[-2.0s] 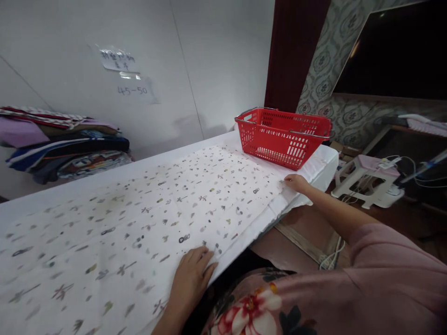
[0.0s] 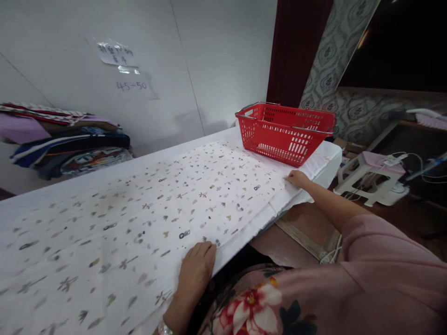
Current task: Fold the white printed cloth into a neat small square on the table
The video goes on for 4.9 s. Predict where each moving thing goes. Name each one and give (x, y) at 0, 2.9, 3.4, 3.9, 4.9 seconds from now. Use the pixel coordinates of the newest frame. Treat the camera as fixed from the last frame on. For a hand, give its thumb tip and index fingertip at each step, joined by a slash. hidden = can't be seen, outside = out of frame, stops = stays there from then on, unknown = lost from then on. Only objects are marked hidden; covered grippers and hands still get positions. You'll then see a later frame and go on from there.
white printed cloth: (155, 211) hidden (183, 207) (184, 208) (216, 196)

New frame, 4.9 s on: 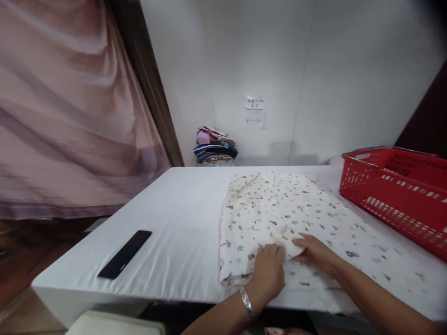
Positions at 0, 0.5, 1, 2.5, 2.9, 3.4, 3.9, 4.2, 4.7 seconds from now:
white printed cloth: (293, 223) (311, 215) (306, 218) (303, 221) stops
left hand: (279, 267)/(285, 251) (271, 252)/(281, 242) (274, 263)/(285, 260) (274, 273)/(282, 265) (300, 267)/(305, 267) (304, 260)/(304, 258) (302, 255)/(303, 248) (303, 255)/(302, 248) (304, 270)/(310, 269)
right hand: (290, 240)/(287, 236) (394, 198)/(392, 193) (408, 248)/(413, 249) (429, 278)/(428, 274) (385, 284)/(369, 274) (363, 277)/(354, 269) (361, 271)/(355, 269) (358, 270)/(352, 268) (372, 278)/(365, 277)

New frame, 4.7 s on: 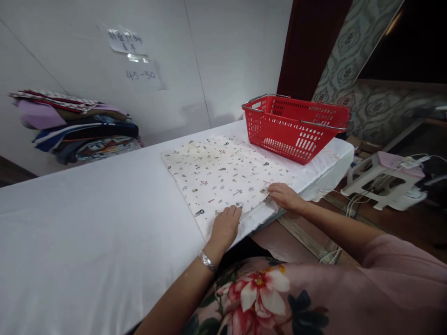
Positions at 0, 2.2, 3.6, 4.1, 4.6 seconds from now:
white printed cloth: (225, 179) (232, 182) hidden (169, 184) (157, 194)
left hand: (235, 219)/(239, 215) (209, 245)/(218, 238) unknown
right hand: (272, 196)/(269, 197) (286, 175)/(288, 173) unknown

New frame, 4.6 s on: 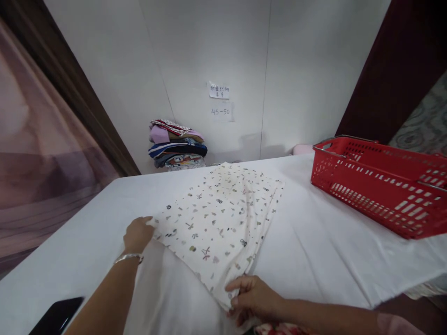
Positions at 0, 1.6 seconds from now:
right hand: (231, 308)/(227, 292) (271, 186)/(273, 189)

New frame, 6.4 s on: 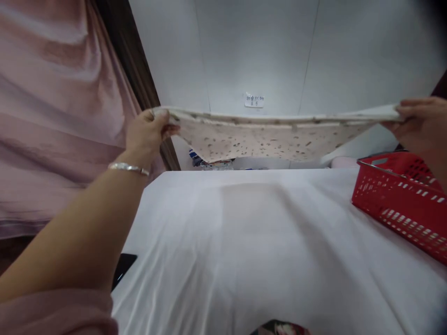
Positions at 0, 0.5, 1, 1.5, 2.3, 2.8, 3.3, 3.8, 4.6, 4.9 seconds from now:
white printed cloth: (269, 135) (270, 214) (270, 226) (270, 229) (271, 226) (271, 228) (273, 228) (273, 226) stops
left hand: (158, 112)/(174, 125) (197, 242)/(198, 239) (194, 263)/(195, 262) (225, 277)/(226, 265) (253, 267)/(254, 265) (254, 267)/(254, 265) (257, 267)/(256, 263) (257, 264)/(258, 262) (250, 262)/(253, 258) (248, 251)/(251, 249)
right hand: (400, 116)/(397, 120) (366, 258)/(366, 253) (367, 273)/(363, 272) (312, 280)/(304, 270) (289, 270)/(283, 266) (287, 271)/(280, 265) (286, 269)/(280, 264) (284, 266)/(277, 262) (288, 266)/(281, 262) (290, 253)/(285, 252)

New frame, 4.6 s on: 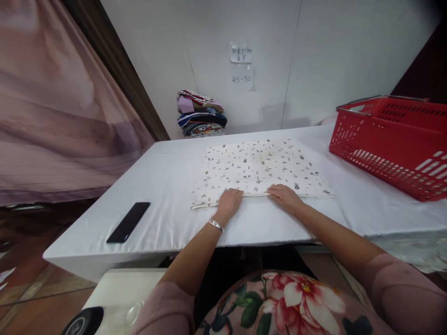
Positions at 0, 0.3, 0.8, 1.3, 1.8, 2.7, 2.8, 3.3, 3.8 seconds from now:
left hand: (241, 197)/(243, 195) (239, 189)/(241, 189) (240, 196)/(241, 197) (238, 199)/(240, 198) (235, 198)/(239, 199) (234, 191)/(238, 192) (233, 195)/(238, 196) (234, 201)/(239, 199) (234, 200)/(239, 198)
right hand: (270, 195)/(265, 194) (272, 186)/(268, 188) (272, 193)/(268, 195) (277, 197)/(268, 196) (284, 195)/(275, 192) (288, 184)/(281, 187) (288, 188)/(281, 191) (294, 196)/(285, 195) (324, 192)/(318, 187)

